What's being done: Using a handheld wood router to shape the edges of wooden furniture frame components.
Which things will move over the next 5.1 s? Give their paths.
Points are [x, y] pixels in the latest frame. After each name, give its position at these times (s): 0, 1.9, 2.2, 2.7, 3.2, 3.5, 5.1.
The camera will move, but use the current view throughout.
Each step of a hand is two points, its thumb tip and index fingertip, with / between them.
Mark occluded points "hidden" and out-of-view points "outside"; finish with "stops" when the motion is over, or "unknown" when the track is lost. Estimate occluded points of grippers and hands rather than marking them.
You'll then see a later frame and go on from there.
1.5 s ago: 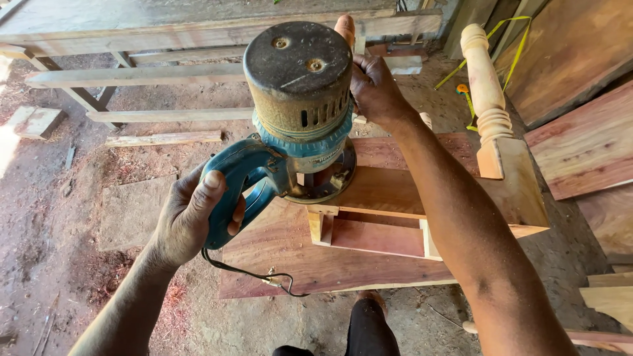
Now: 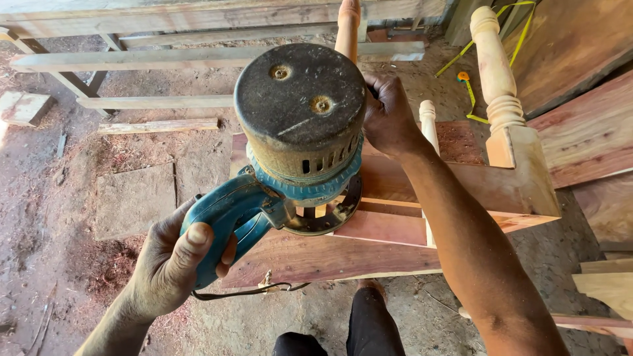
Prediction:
blue handheld wood router: [295, 166] [208, 280] [200, 266] [208, 253] [203, 254] [207, 251] hidden
wooden table frame with turned legs: [435, 193] [435, 193] [435, 193] [409, 188] [382, 154] [396, 171] [400, 211]
left hand: [199, 229]/[235, 216] [174, 349]/[173, 312] [184, 322]/[185, 289] [201, 297]/[205, 279] [195, 298]/[197, 280] [194, 304]/[195, 293] unknown
right hand: [346, 83]/[335, 94] [240, 220]/[242, 215] [294, 287]/[288, 272] [301, 159]/[354, 122] [462, 84]/[455, 88] [449, 175]/[443, 170] [532, 228]/[534, 184]

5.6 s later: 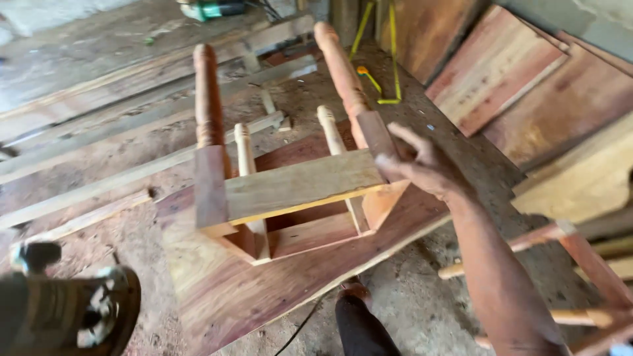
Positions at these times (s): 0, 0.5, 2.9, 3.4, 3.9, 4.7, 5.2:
blue handheld wood router: hidden [103, 191] [199, 157] [176, 161] [195, 144] stops
right hand: [380, 160]/[394, 119] [160, 55]/[155, 50] [293, 95]/[295, 106] unknown

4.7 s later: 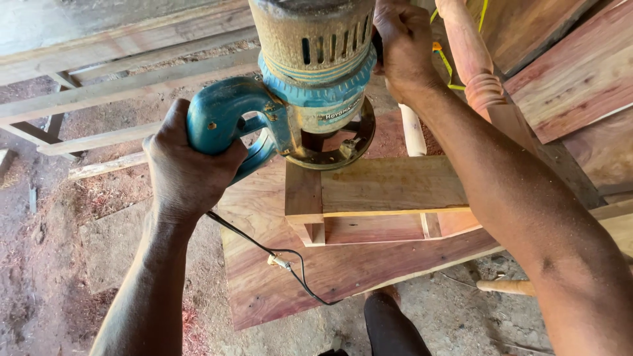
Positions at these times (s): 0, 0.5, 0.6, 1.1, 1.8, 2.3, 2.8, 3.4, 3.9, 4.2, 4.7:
blue handheld wood router: [305, 94] [305, 89] [307, 89] [309, 88] [311, 87] [317, 90] [312, 95] [308, 95] [308, 111] [306, 111] [306, 117]
left hand: [234, 133]/[213, 120] [238, 133]/[215, 119] [239, 132]/[213, 120] [240, 131]/[213, 123] [236, 133]/[209, 122] [238, 134]/[214, 120] [238, 139]/[215, 125] [241, 144]/[218, 125] [244, 156]/[217, 134] [241, 156]/[215, 136] [239, 163]/[215, 143]
right hand: [379, 0]/[373, 34] outside/[373, 33] outside/[373, 34] outside/[375, 37] [390, 15]/[383, 26] [391, 16]/[379, 18] [387, 21]/[385, 39] [384, 9]/[379, 41] [386, 24]/[381, 58] [383, 26]/[378, 64] [381, 28]/[378, 68]

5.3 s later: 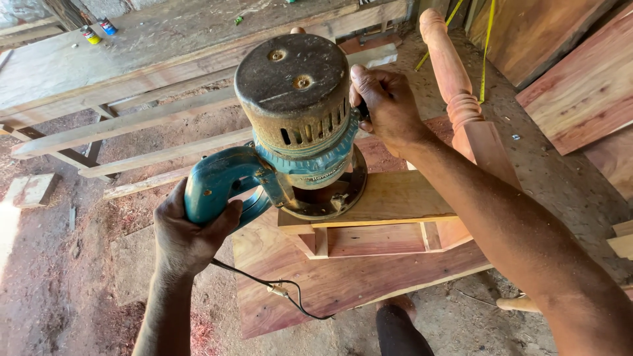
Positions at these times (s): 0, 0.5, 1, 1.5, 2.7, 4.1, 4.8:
blue handheld wood router: [294, 153] [296, 152] [309, 147] [313, 152] [355, 148] [378, 144] [392, 139]
left hand: [239, 205]/[221, 175] [239, 204]/[221, 180] [251, 203]/[233, 184] [254, 203]/[237, 180] [291, 198]/[271, 186] [310, 189]/[289, 177] [319, 186]/[301, 172]
right hand: [356, 69]/[356, 105] [357, 72]/[358, 107] [376, 71]/[371, 99] [377, 73]/[377, 105] [435, 74]/[425, 92] [462, 70]/[449, 80] [479, 63]/[462, 63]

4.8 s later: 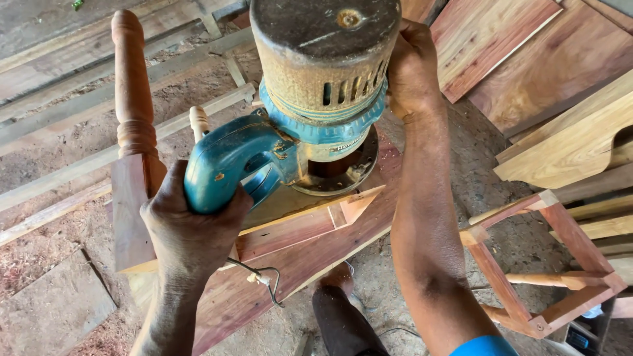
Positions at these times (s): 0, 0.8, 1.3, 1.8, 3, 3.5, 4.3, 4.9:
blue handheld wood router: [309, 119] [310, 111] [292, 113] [304, 116] [260, 106] [263, 94] [250, 70] [246, 68]
left hand: [239, 185]/[214, 173] [240, 172]/[214, 172] [240, 168]/[221, 139] [254, 178]/[225, 132] [232, 154]/[225, 131] [225, 153]/[216, 112] [211, 141]/[207, 99] [199, 142]/[196, 116]
right hand: [378, 28]/[362, 30] [392, 19]/[377, 27] unknown

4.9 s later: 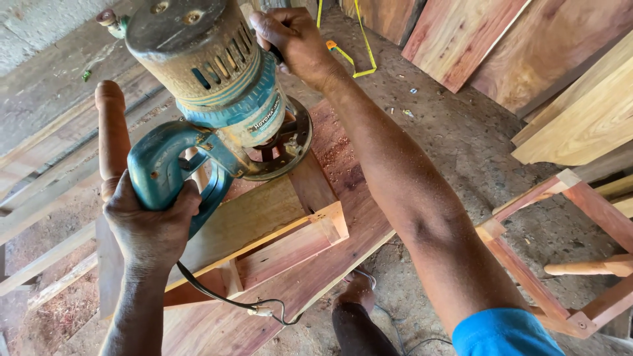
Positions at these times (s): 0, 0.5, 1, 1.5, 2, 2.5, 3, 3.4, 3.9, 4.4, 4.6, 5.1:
blue handheld wood router: [218, 107] [221, 108] [229, 105] [237, 111] [240, 112] [243, 121] [255, 125] [269, 132] [271, 142] [268, 141] [268, 143] [263, 146]
left hand: [183, 182]/[176, 159] [188, 182]/[180, 161] [200, 183]/[185, 164] [204, 189]/[187, 166] [209, 187]/[189, 166] [211, 192]/[190, 169] [199, 204]/[195, 176] [160, 196]/[214, 179] [163, 189]/[225, 214] [171, 193]/[223, 202] [173, 195]/[224, 202] [181, 206]/[219, 211]
right hand: [253, 16]/[267, 47] [255, 17]/[271, 49] [261, 19]/[276, 50] [274, 23]/[285, 55] [278, 22]/[291, 56] [288, 31]/[290, 56] [304, 38]/[305, 62] [320, 45]/[320, 70] [320, 50]/[320, 74] [317, 49]/[319, 74] [315, 50]/[308, 67] [308, 52]/[299, 67]

